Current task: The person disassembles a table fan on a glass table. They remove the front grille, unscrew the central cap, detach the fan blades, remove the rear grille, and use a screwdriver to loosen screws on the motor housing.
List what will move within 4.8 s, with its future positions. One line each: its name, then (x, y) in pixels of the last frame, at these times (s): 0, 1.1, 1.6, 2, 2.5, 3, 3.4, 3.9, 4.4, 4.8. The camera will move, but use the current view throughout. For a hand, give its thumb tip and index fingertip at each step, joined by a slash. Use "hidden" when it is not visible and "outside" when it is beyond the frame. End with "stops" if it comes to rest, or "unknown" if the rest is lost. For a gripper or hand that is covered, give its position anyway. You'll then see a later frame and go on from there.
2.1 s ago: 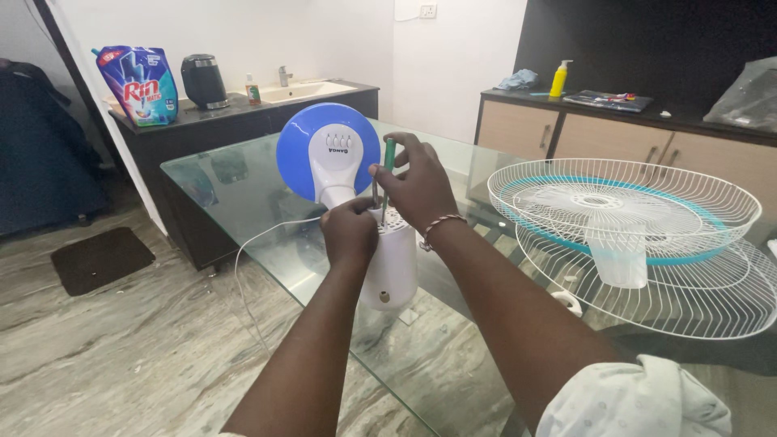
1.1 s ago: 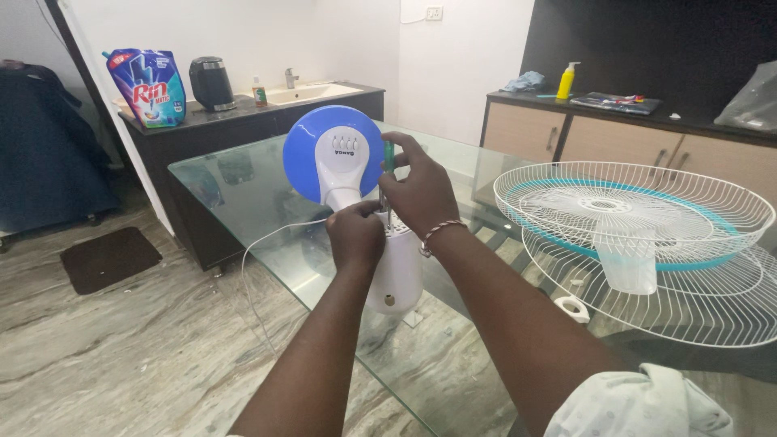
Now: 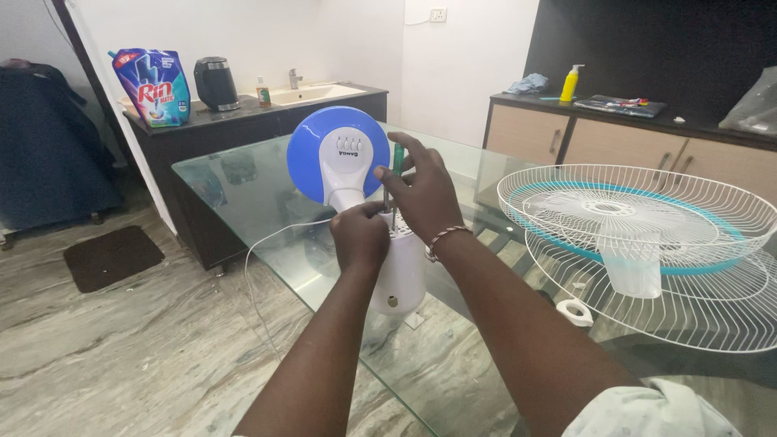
green-handled screwdriver: (397, 182) (407, 182) (403, 203) (404, 207) (402, 208) (400, 207) (403, 205) (399, 206) (407, 202) (407, 201)
left hand: (373, 222)/(387, 205) (373, 222)/(388, 205) (386, 213)/(391, 205) (382, 221)/(391, 205) stops
right hand: (382, 173)/(392, 138) (402, 181)/(423, 120) (390, 216)/(409, 216) (393, 228)/(415, 224) (396, 227)/(417, 225) (393, 227)/(416, 225) (390, 222)/(407, 218) (393, 224)/(406, 222) (391, 228)/(407, 218) (391, 226)/(410, 209)

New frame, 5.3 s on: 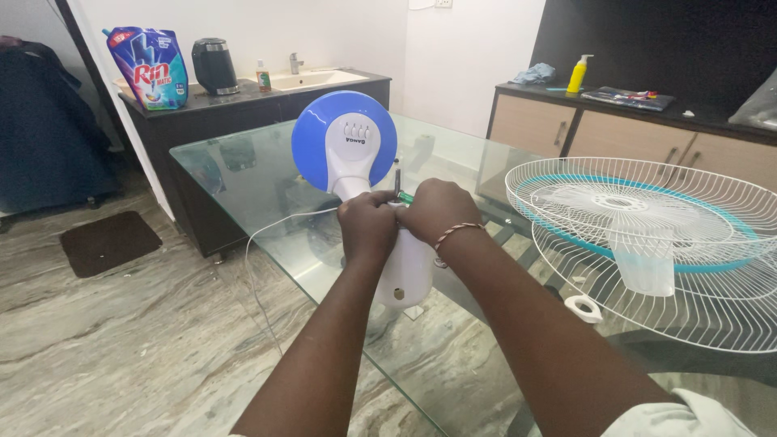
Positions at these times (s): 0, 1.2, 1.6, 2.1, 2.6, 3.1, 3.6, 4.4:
right hand: (398, 215)/(424, 211) (396, 213)/(418, 213) (399, 216)/(417, 216) (399, 217)/(414, 210) (395, 214)/(419, 190) (402, 210)/(419, 192) (400, 213)/(427, 208) (401, 194)/(410, 194)

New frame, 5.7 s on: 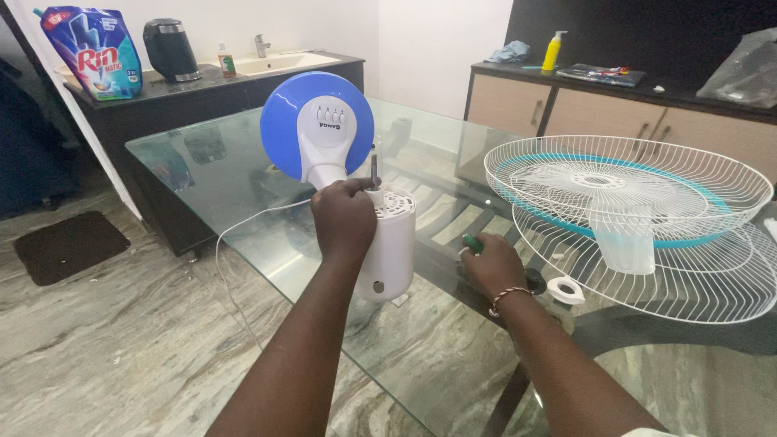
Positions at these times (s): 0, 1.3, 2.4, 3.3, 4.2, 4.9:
green-handled screwdriver: (474, 245) (363, 153) (367, 152) (374, 152) (370, 151) (383, 153)
left hand: (357, 196)/(377, 182) (377, 211)/(348, 182) (378, 208)/(350, 183) (377, 206)/(348, 181) (377, 209)/(355, 184) (385, 211)/(365, 189)
right hand: (467, 252)/(473, 246) (351, 131)/(356, 110) (356, 134)/(371, 117) (368, 134)/(381, 107) (367, 137)/(372, 108) (380, 137)/(388, 118)

